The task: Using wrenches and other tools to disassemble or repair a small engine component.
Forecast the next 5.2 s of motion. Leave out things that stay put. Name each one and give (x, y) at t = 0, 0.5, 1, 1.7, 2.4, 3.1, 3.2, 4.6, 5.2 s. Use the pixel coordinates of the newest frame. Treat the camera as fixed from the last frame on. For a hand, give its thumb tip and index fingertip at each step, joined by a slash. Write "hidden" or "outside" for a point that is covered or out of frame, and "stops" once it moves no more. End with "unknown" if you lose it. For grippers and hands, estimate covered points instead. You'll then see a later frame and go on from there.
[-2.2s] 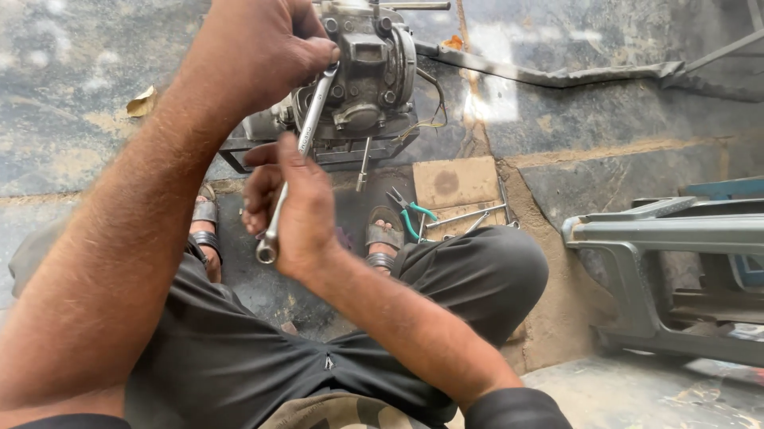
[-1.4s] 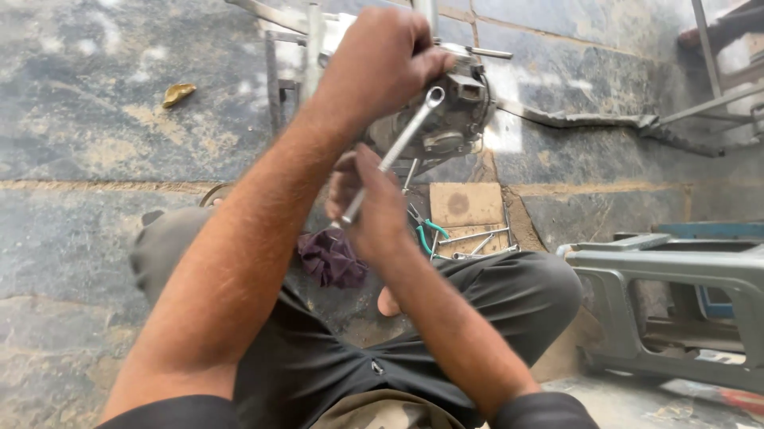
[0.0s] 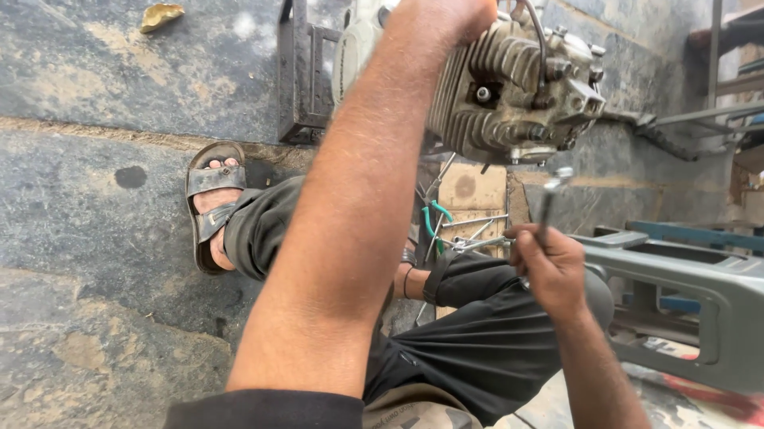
silver offset ring wrench: (543, 226) (460, 215) (459, 228) (423, 234) (388, 215) (388, 213) (388, 213) (366, 153) (388, 163)
right hand: (523, 234)/(510, 235) (479, 229)/(468, 212) (480, 237)/(468, 226) (451, 240)/(442, 231) (408, 230)/(411, 220) (416, 235)/(422, 227) (417, 235)/(423, 227) (369, 162)/(374, 168) (417, 191)/(412, 182)

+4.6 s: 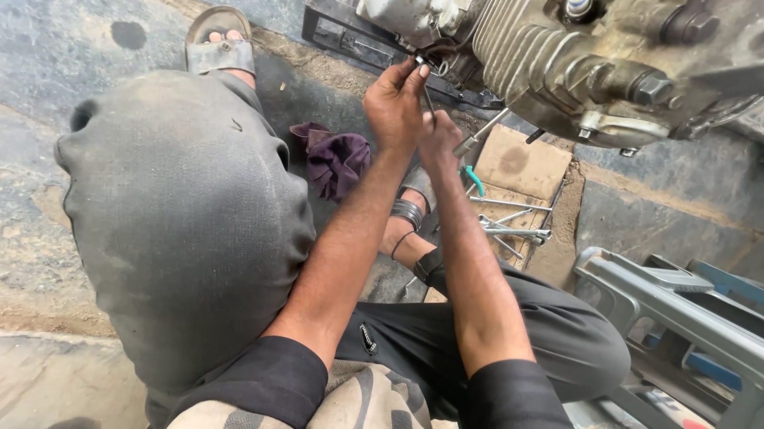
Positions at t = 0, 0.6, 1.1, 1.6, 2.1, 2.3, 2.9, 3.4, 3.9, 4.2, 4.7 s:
silver offset ring wrench: (429, 101) (450, 118) (446, 116) (435, 108) (437, 96) (433, 97) (434, 123) (456, 118) (454, 120) (443, 118) (431, 109)
left hand: (424, 68)/(421, 59) (431, 69)/(425, 67) (431, 75)/(427, 65) (438, 79)/(430, 67) (436, 81)/(429, 75) (434, 83)/(425, 82) (423, 91)/(414, 86) (433, 80)/(435, 75) (444, 82)/(441, 83) (435, 83)/(428, 84) (435, 83)/(427, 84)
right hand: (428, 115)/(430, 124) (474, 162)/(471, 151) (466, 160)/(470, 151) (421, 120)/(429, 127) (415, 129)/(425, 125) (405, 119)/(412, 117) (443, 158)/(443, 151) (474, 157)/(478, 151) (459, 140)/(466, 148) (449, 132)/(462, 139) (439, 123)/(449, 137)

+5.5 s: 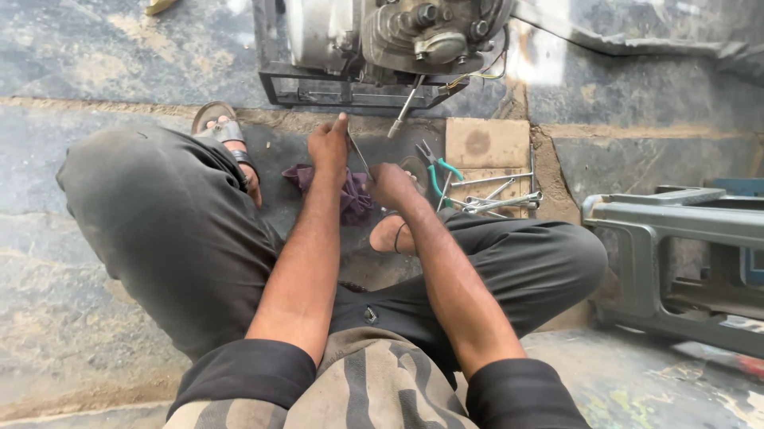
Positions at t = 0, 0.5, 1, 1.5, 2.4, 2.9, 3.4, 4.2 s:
silver offset ring wrench: (358, 154) (327, 156) (356, 175) stops
long silver ring wrench: (503, 203) (503, 203) (503, 203) (503, 203) (514, 156) (520, 126) (324, 175) (317, 73)
left hand: (340, 117)/(344, 129) (310, 19)/(318, 34) (297, 32)/(298, 35) (286, 23)/(294, 21) (296, 35)/(296, 40) (308, 45)/(305, 47) (301, 49)/(301, 47) (317, 63)/(316, 52)
right hand: (365, 184)/(371, 181) (345, 188)/(348, 183) (354, 200)/(354, 198) (444, 162)/(443, 165) (435, 55)/(435, 60) (539, 120)/(532, 121) (323, 153)/(320, 155) (298, 84)/(306, 77)

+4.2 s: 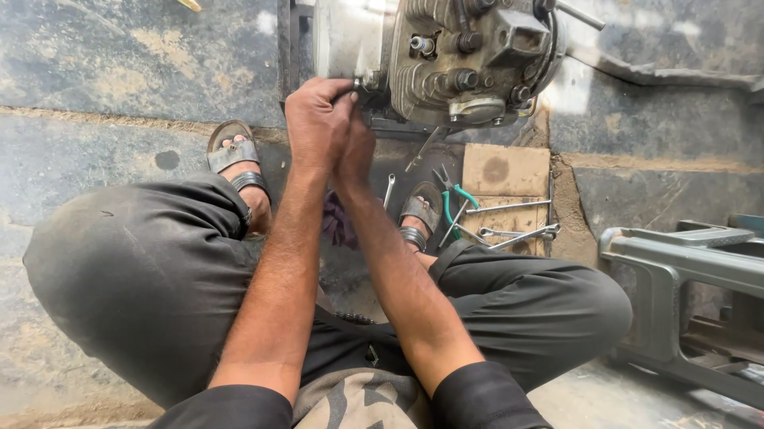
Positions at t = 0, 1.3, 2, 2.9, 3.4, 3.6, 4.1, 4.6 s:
long silver ring wrench: (355, 110) hidden (297, 124) (367, 192) (363, 178) (356, 154) (349, 126) (339, 121)
left hand: (353, 93)/(352, 81) (265, 14)/(261, 9) (290, 118)/(270, 117) (344, 64)/(341, 64) (344, 67)/(344, 69) (342, 73)/(343, 81) (341, 73)/(337, 78) (345, 86)/(348, 71)
right hand: (330, 109)/(338, 101) outside (338, 120)/(286, 148) (362, 210)/(358, 208) (360, 201)/(361, 188) (357, 177)/(362, 156) (348, 153)/(356, 126) (330, 145)/(330, 151)

